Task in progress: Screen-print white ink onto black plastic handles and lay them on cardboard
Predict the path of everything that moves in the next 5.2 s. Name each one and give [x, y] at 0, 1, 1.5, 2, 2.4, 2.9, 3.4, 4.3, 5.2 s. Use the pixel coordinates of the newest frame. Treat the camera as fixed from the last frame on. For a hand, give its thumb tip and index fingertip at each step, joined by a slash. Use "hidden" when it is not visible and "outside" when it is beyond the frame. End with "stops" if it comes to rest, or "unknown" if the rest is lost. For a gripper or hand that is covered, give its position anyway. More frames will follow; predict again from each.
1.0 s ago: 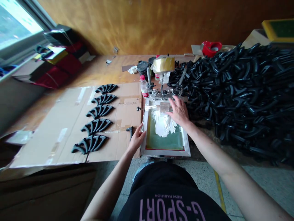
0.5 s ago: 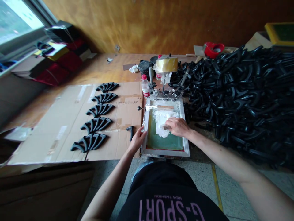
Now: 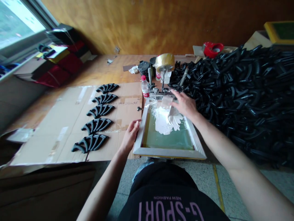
screen printing frame: [169, 118] [176, 92] [176, 90] [167, 128] [165, 127] [166, 127] [176, 102] [169, 92] [168, 128]
small squeegee: [167, 103] [168, 80] [168, 80] [168, 80] [165, 128] [165, 134] [169, 88] stops
black plastic handle: hidden [199, 122] [168, 127] hidden hidden hidden [167, 129] [120, 138] [124, 139]
right hand: [173, 103]/[174, 92] [199, 125]/[196, 122] [168, 126]/[171, 125] [186, 111]/[186, 106] [169, 128]/[167, 129] [167, 133]/[164, 133] [184, 107]/[185, 108] unknown

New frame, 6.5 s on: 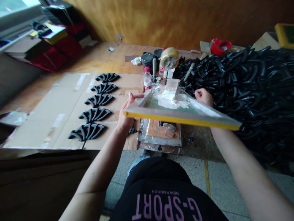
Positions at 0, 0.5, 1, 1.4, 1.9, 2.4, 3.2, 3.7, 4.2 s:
screen printing frame: [172, 107] [174, 85] [174, 85] [180, 84] [166, 122] [163, 122] [169, 121] [182, 82] [182, 82]
small squeegee: [171, 88] [171, 88] [171, 88] [171, 88] [171, 88] [165, 128] [171, 94] stops
black plastic handle: hidden [153, 128] [115, 133] [118, 134] stops
black plastic handle: hidden hidden [199, 111] [165, 122] hidden hidden hidden [164, 119] [113, 141]
black plastic handle: hidden hidden hidden hidden [190, 106] hidden hidden hidden [189, 112]
left hand: [132, 93]/[143, 97] [157, 128]/[160, 131] [122, 133]/[121, 140] [133, 84]/[139, 86] [145, 123]/[142, 117] [145, 126]/[143, 120] [137, 110]/[144, 111] [153, 112]/[158, 115] [119, 138]/[122, 142]
right hand: [189, 94]/[190, 93] [159, 129]/[160, 129] [202, 111]/[199, 111] [167, 124]/[163, 122] [186, 107]/[185, 102] [168, 128]/[167, 130] [183, 91]/[186, 85] [165, 124]/[167, 124] [193, 112]/[188, 112]

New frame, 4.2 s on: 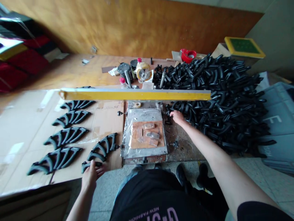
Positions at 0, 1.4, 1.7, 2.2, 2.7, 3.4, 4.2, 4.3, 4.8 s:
screen printing frame: [138, 97] [146, 131] [146, 131] [147, 131] [152, 118] [158, 100] stops
small squeegee: [148, 87] [148, 112] [146, 127] [147, 138] [146, 89] stops
black plastic handle: [113, 140] [113, 140] [113, 140] [113, 140] [113, 140] [113, 140] [105, 138] stops
black plastic handle: [96, 155] [96, 155] [96, 155] [96, 155] [96, 155] [96, 155] [96, 155] [96, 155] [92, 151]
black plastic handle: [90, 165] [89, 161] [89, 161] [89, 161] [89, 161] [89, 161] [85, 163] [82, 162] [83, 166]
black plastic handle: [170, 117] hidden hidden hidden [149, 131] [115, 148] [115, 134] stops
left hand: [97, 159]/[102, 162] [124, 139]/[122, 132] [126, 139]/[125, 133] [125, 139]/[124, 133] unknown
right hand: [174, 116]/[169, 116] [153, 114]/[154, 105] [147, 129]/[146, 130] [148, 136]/[146, 137] [168, 102]/[168, 100] [123, 154]/[126, 153] [106, 144]/[108, 140] [104, 146]/[104, 142] [102, 150]/[101, 145]

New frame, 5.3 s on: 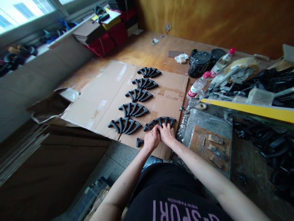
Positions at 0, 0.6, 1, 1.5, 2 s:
black plastic handle: [167, 121] [166, 120] [165, 119] [165, 117] [175, 86]
black plastic handle: [161, 122] [162, 122] [161, 122] [161, 121] [172, 89]
black plastic handle: [155, 123] [155, 124] [155, 123] [155, 123] [166, 91]
black plastic handle: [149, 126] [149, 128] [149, 128] [150, 128] [160, 93]
black plastic handle: [173, 122] [172, 121] [172, 120] [171, 119] [181, 89]
left hand: [157, 132]/[158, 126] [157, 131]/[157, 124] [155, 131]/[154, 124] [156, 132]/[155, 126] [160, 114]/[159, 112]
right hand: [160, 131]/[159, 128] [158, 129]/[158, 127] [157, 131]/[158, 127] [156, 130]/[158, 127] [162, 95]/[168, 93]

